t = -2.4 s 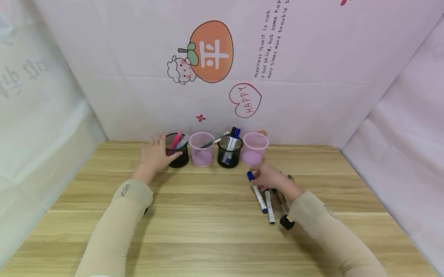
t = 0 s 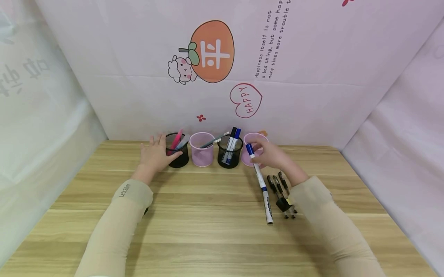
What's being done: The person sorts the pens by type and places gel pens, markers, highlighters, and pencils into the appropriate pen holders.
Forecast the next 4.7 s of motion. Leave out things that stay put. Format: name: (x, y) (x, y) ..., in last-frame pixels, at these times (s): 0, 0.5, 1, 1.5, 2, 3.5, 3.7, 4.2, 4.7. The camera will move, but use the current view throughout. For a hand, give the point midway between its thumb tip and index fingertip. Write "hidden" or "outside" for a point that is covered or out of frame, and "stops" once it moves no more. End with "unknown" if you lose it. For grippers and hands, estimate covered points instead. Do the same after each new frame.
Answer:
white marker with blue cap: (257, 167) (248, 151) (245, 135) (247, 128) (243, 135) (235, 145) stops
right hand: (253, 151) (250, 135) (253, 120) (259, 116) (255, 122) (252, 137) (253, 140) (259, 149) (264, 167)

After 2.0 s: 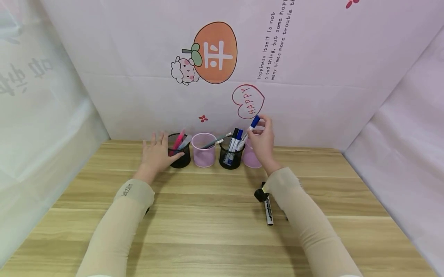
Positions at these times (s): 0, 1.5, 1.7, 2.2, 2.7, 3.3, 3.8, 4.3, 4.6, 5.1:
white marker with blue cap: (245, 136) (237, 145) stops
white marker with black cap: (267, 205) (267, 205) (267, 205) (267, 205) (267, 205) (267, 205) (265, 204) (266, 203) (268, 202) (271, 193)
right hand: (257, 123) (254, 139) (255, 141) (261, 150) (265, 168) (268, 180) (265, 186) (262, 188) (263, 187) (266, 177)

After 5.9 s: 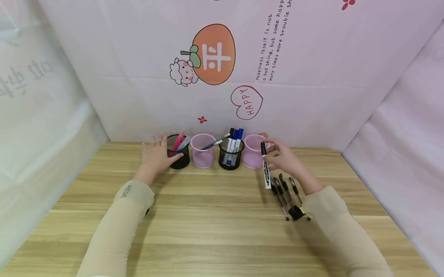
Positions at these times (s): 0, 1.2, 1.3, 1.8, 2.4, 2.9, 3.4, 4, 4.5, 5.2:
white marker with black cap: (266, 165) (250, 134) (249, 135) (236, 146) (235, 150) (238, 146) stops
right hand: (267, 149) (263, 123) (263, 124) (251, 132) (250, 135) (252, 137) (264, 139) (281, 142) (292, 153) (296, 170)

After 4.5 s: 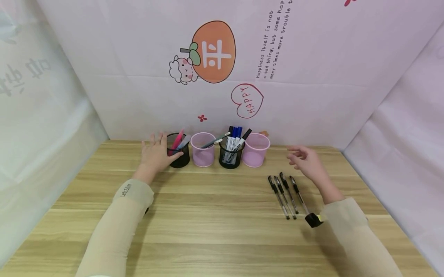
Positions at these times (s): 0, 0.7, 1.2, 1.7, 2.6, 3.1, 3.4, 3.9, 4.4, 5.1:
clear gel pen with black cap: (300, 197) (300, 197) (300, 197) (300, 197) (302, 196) (304, 189) (303, 181) (299, 171) (292, 155) (284, 135)
right hand: (292, 152) (296, 169) (297, 179) (297, 182) (297, 180) (300, 173) (299, 166) (297, 155) (296, 138) (300, 123)

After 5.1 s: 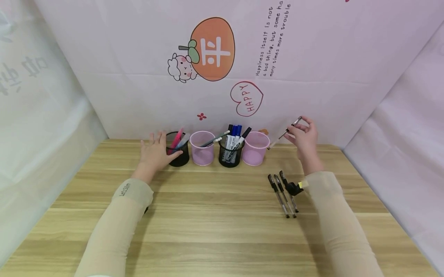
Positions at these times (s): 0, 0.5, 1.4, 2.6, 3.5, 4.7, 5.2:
clear gel pen with black cap: (284, 133) (277, 134) (260, 144) stops
right hand: (300, 121) (295, 123) (278, 134) (290, 143) (291, 159) (289, 176) (288, 178)

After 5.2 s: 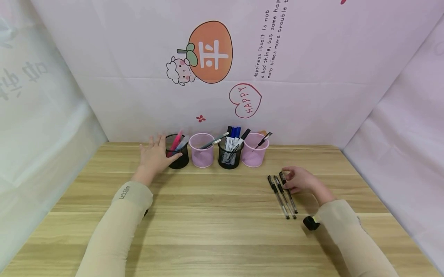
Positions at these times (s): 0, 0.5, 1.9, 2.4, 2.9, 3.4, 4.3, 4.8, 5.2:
clear gel pen with black cap: (289, 192) (290, 191) (294, 181) (291, 172) (284, 162) (280, 153) (282, 136) (278, 138) (264, 145)
right hand: (288, 179) (288, 178) (293, 166) (290, 157) (286, 146) (286, 136) (297, 128) (294, 129) (285, 132)

